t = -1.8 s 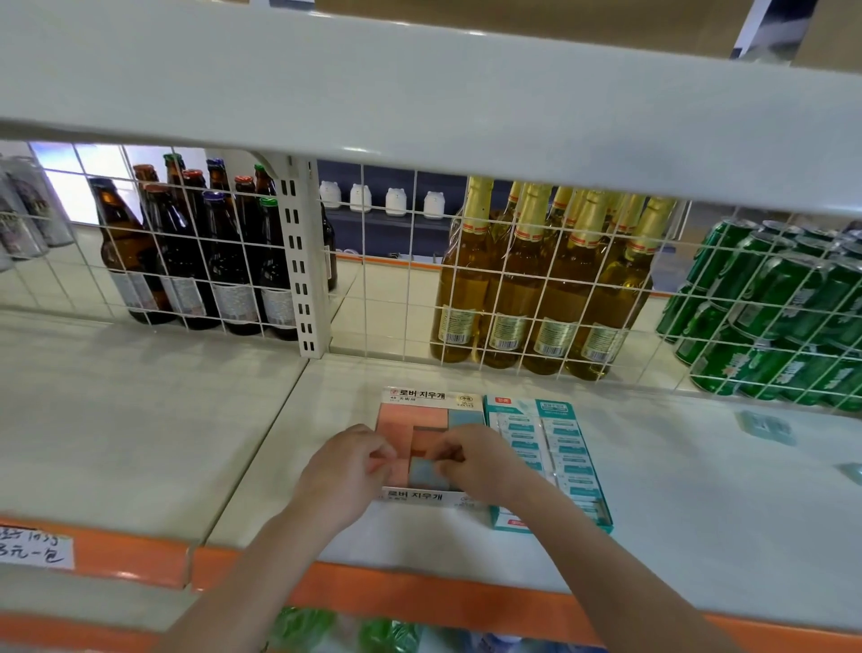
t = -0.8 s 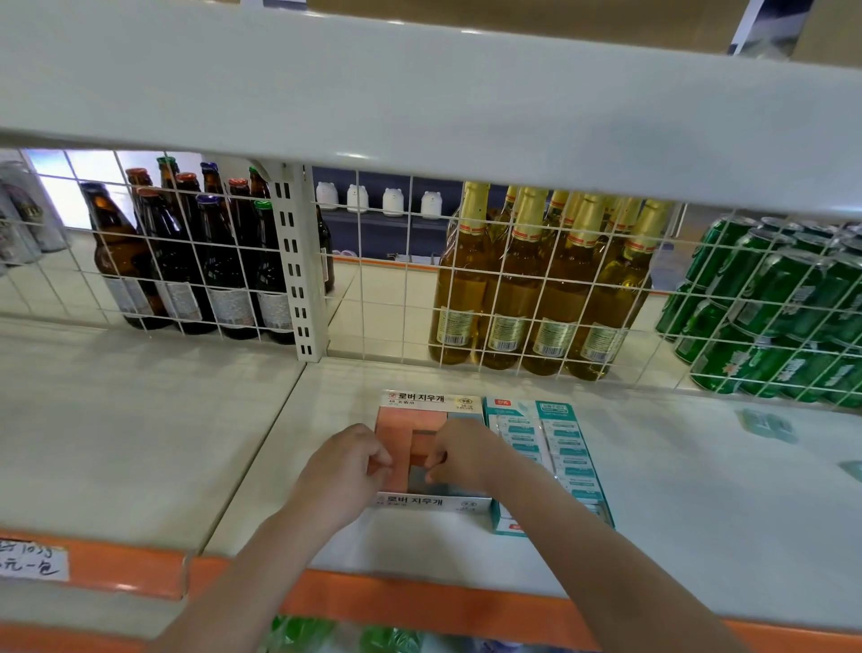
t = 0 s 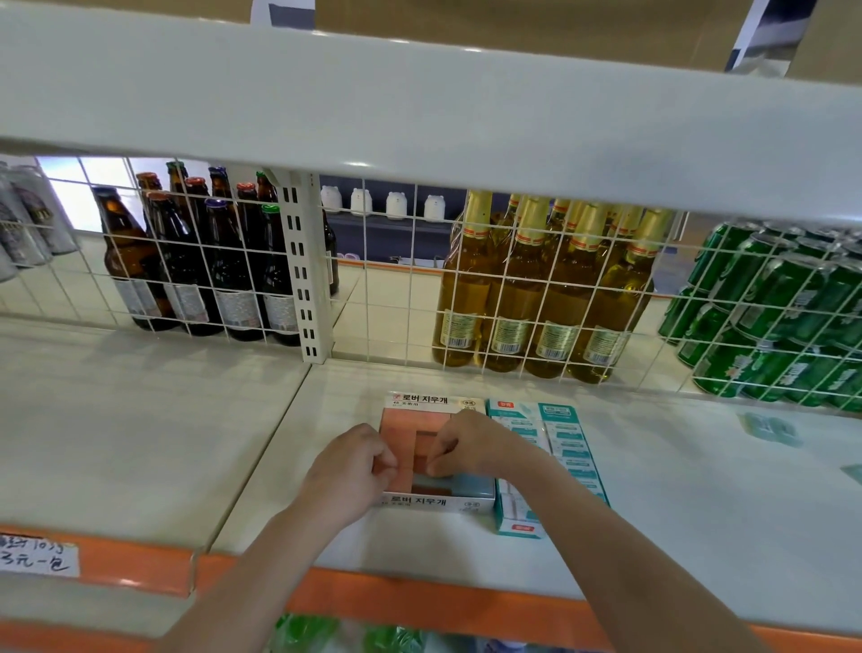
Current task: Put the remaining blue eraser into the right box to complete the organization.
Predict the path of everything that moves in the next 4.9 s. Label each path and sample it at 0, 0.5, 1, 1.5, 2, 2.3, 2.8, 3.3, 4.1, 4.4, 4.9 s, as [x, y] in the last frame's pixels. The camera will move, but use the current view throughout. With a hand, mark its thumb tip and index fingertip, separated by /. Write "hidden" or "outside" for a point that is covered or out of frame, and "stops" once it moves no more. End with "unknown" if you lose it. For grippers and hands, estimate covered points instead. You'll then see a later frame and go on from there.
blue eraser: [760, 425] [760, 425] [760, 425] [760, 425] [760, 425] [760, 425] [760, 425] [760, 425] [763, 426] [759, 435] [724, 473]
blue eraser: [784, 432] [784, 432] [784, 432] [784, 432] [784, 432] [784, 432] [784, 432] [784, 432] [811, 464] [811, 475] [801, 490]
left hand: [393, 463]/[396, 463] [385, 468]/[391, 464] [389, 464]/[399, 456] [389, 450]/[398, 439] [519, 433]/[524, 431] [601, 443]/[605, 434] [696, 449]/[691, 431] [762, 454]/[744, 410] [774, 450]/[770, 414] [770, 447]/[765, 423] [738, 485]/[728, 472]
right hand: [423, 466]/[424, 464] [423, 478]/[428, 464] [422, 480]/[425, 470] [432, 462]/[425, 454] [577, 441]/[571, 441] [688, 461]/[671, 459] [797, 470]/[789, 448] [794, 461]/[797, 432] [842, 484]/[819, 462] [838, 494]/[819, 481] [815, 510]/[826, 515]

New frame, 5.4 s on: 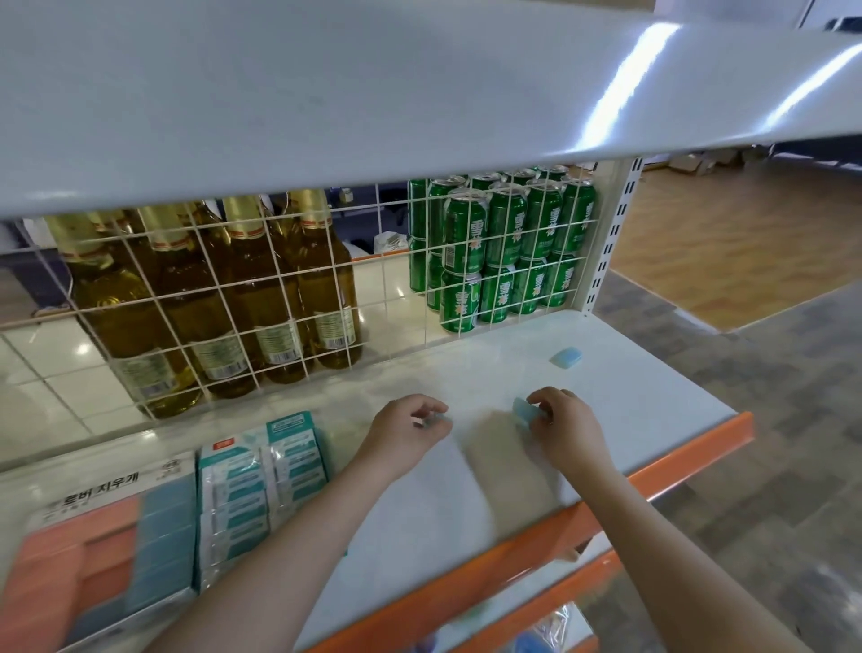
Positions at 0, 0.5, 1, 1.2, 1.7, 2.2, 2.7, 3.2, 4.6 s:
blue eraser: [434, 420] [434, 428] [428, 432] [427, 425] [414, 420] [420, 434] [416, 435] [409, 441] [400, 440]
blue eraser: [525, 411] [488, 415] [478, 424] [485, 428] [493, 439] [476, 413] [477, 415] [467, 421] [454, 426]
left hand: [448, 418]/[449, 410] [439, 413]/[433, 430] [429, 418]/[422, 436] [421, 435]/[425, 430] [406, 429]/[412, 417] [406, 430]/[414, 417] [398, 426]/[406, 414] [403, 430]/[409, 421] [382, 438]/[384, 427]
right hand: [544, 416]/[530, 400] [518, 417]/[491, 404] [503, 425]/[481, 410] [505, 421]/[477, 407] [496, 446]/[492, 437] [485, 429]/[476, 415] [488, 428]/[476, 411] [482, 426]/[473, 407] [466, 425]/[459, 411]

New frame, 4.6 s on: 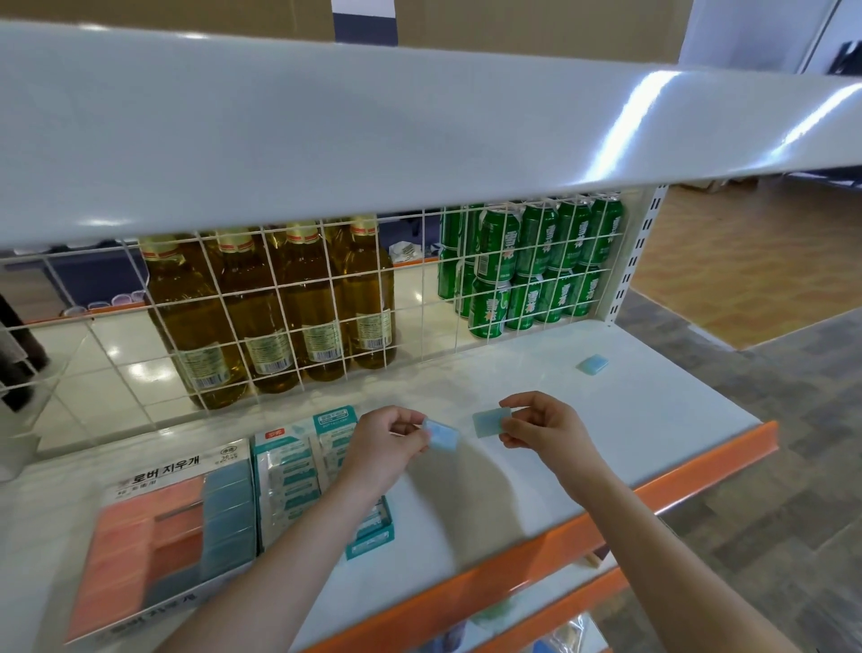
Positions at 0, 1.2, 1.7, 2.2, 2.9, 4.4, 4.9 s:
blue eraser: [440, 435] [154, 524] [183, 520] [183, 519] [167, 523] [176, 520] [176, 520]
blue eraser: [492, 423] [247, 475] [242, 486] [234, 490] [175, 545] [216, 527] [175, 553]
left hand: [426, 431]/[428, 421] [130, 520]/[128, 515] [155, 510]/[159, 505] [164, 512]/[164, 494] [98, 543]/[120, 516] [137, 513]/[153, 494] [128, 539]/[146, 515]
right hand: [504, 422]/[498, 408] [249, 482]/[241, 459] [243, 491]/[232, 467] [236, 494]/[221, 473] [153, 547]/[152, 527] [220, 512]/[200, 503] [217, 527]/[221, 535]

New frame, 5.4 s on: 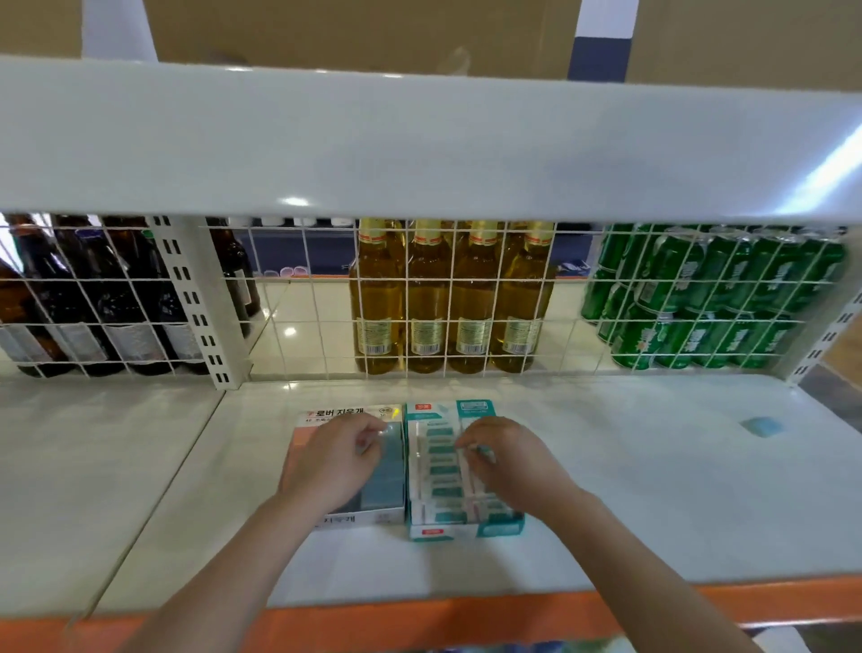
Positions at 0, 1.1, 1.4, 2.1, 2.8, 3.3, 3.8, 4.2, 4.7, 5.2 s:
blue eraser: [762, 427] [774, 424] [758, 427] [721, 460] [676, 440] [611, 441] [598, 444] [588, 439] [546, 441] [432, 441]
left hand: [380, 432]/[389, 415] [613, 445]/[616, 438] [610, 441]/[613, 435] [601, 454]/[604, 444] [593, 454]/[598, 438] [580, 425]/[595, 428] [574, 436]/[575, 434] [570, 441]/[574, 425] [512, 418]/[517, 408] [338, 428]/[348, 426]
right hand: [462, 442]/[449, 436] [759, 449]/[777, 428] [748, 443]/[751, 432] [696, 461]/[699, 451] [708, 438]/[683, 424] [623, 447]/[623, 445] [612, 472]/[608, 443] [610, 456]/[600, 428] [560, 455]/[556, 428] [450, 445]/[443, 420]

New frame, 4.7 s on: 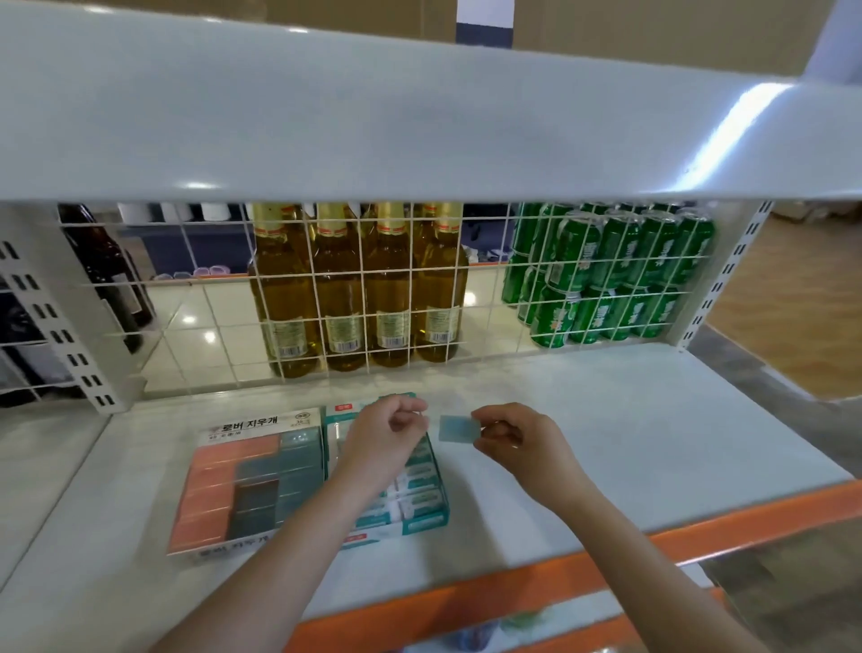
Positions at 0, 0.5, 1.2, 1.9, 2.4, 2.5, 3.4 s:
blue eraser: [459, 429] [345, 445] [247, 494] stops
left hand: [427, 411]/[431, 400] [241, 444]/[254, 439] [215, 480]/[235, 457] [230, 482]/[233, 458] [240, 484]/[236, 454] [237, 483]/[236, 453] [209, 473]/[227, 454]
right hand: [476, 441]/[470, 415] [365, 446]/[357, 421] [261, 486]/[256, 470] [256, 480]/[256, 473] [259, 482]/[260, 471] [260, 484]/[260, 468] [311, 443]/[300, 431]

